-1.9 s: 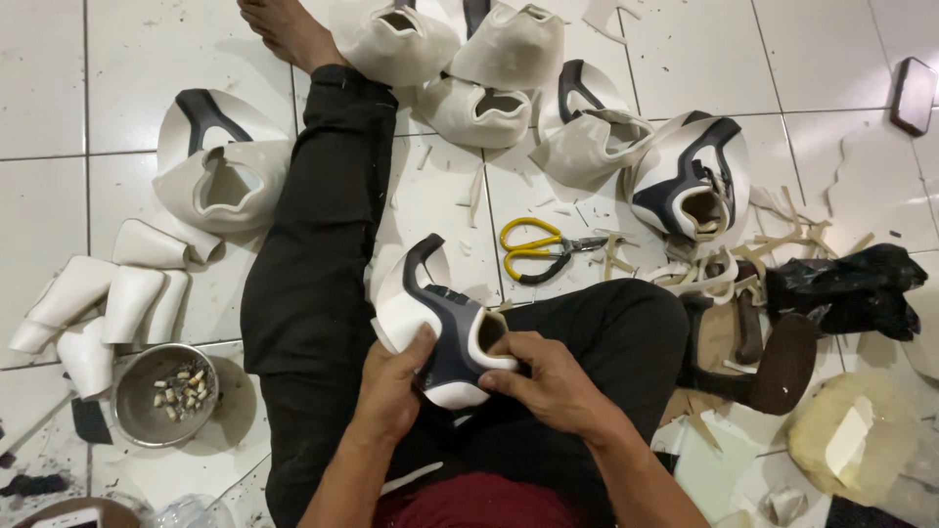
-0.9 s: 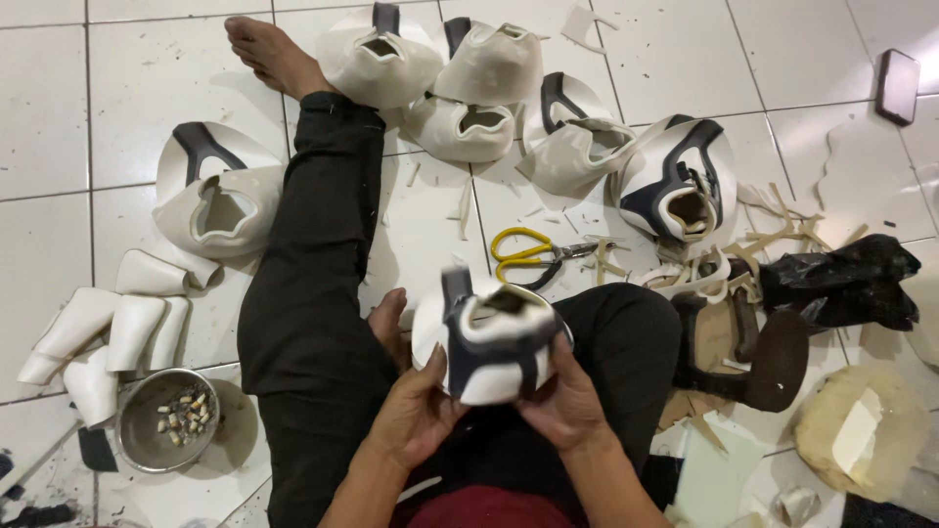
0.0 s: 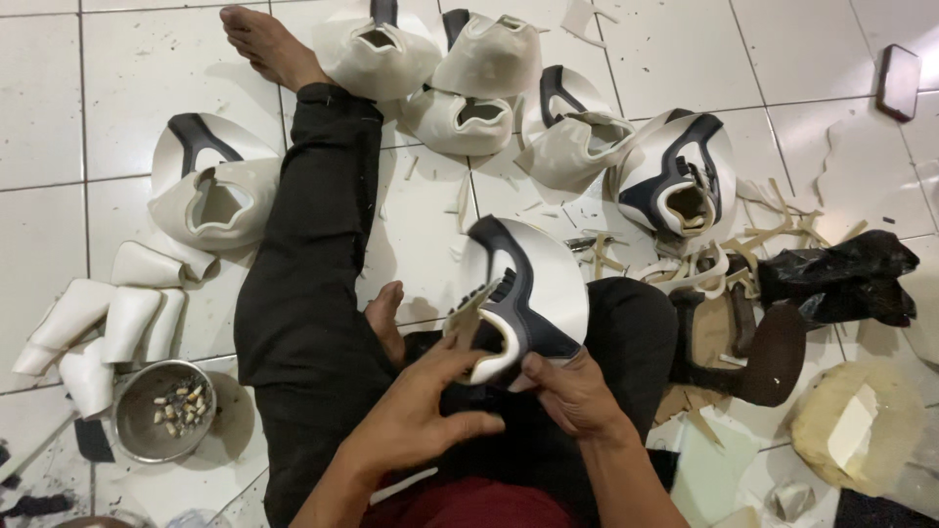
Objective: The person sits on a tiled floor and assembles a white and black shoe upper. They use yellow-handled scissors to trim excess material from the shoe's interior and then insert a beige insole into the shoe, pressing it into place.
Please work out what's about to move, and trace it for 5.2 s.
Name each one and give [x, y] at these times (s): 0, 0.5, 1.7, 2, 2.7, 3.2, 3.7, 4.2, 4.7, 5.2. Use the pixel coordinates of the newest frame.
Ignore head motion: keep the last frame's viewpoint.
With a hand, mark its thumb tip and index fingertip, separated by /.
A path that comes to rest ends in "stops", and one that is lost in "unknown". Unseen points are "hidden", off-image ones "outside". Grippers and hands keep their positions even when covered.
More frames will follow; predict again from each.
white and black shoe upper: [525, 301] [516, 309] [520, 312] [512, 318] [512, 320] [518, 316] [521, 327] [511, 324] [516, 343] [516, 352]
left hand: [494, 415]/[502, 373] [488, 396]/[477, 398] [474, 362]/[462, 372] [471, 357]/[442, 395] [489, 384]/[481, 384] [509, 398]/[490, 399] [504, 409]/[457, 430] [505, 407]/[489, 372] [505, 394]/[493, 383] [514, 395]/[486, 402]
right hand: [527, 370]/[523, 343] [517, 369]/[518, 330] [522, 363]/[534, 321] [525, 354]/[529, 312] [523, 351]/[523, 316] [516, 352]/[518, 326] [544, 336]/[522, 322] [538, 342]/[522, 322] [530, 354]/[525, 321] [533, 345]/[523, 321]

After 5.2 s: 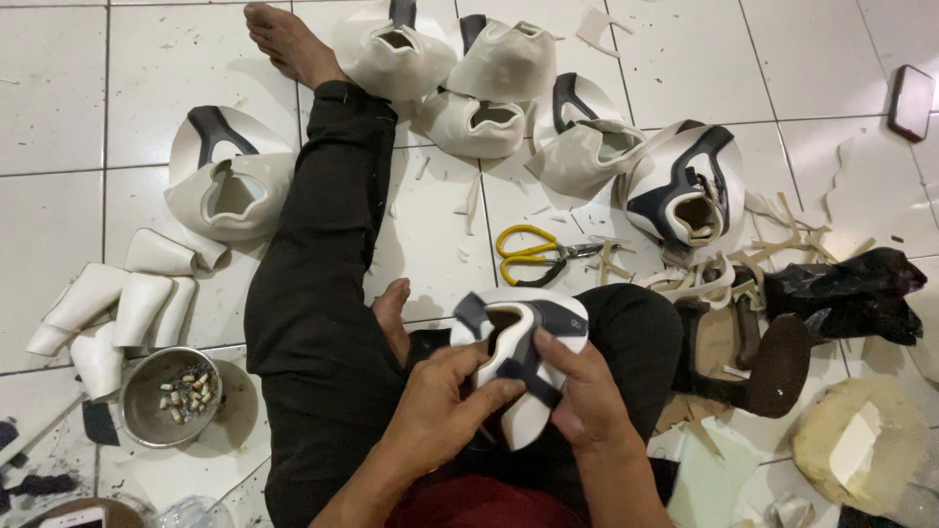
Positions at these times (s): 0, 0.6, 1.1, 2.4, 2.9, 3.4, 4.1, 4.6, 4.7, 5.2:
white and black shoe upper: [522, 352] [524, 372] [529, 382] [504, 364] [488, 332] [496, 317] [481, 318] [506, 328] [522, 333] [519, 323]
left hand: [519, 394]/[490, 400] [520, 411]/[476, 414] [525, 404]/[513, 403] [500, 380]/[505, 372] [480, 358]/[465, 345] [479, 406]/[486, 370] [450, 373]/[464, 348] [434, 358]/[416, 339] [426, 362]/[410, 349] [499, 384]/[484, 356]
right hand: [539, 346]/[529, 322] [561, 326]/[543, 316] [572, 336]/[543, 323] [518, 359]/[519, 340] [521, 349]/[520, 327] [563, 319]/[554, 292] [524, 369]/[512, 331] [530, 372]/[526, 330] [529, 371]/[532, 328] [519, 375]/[522, 332]

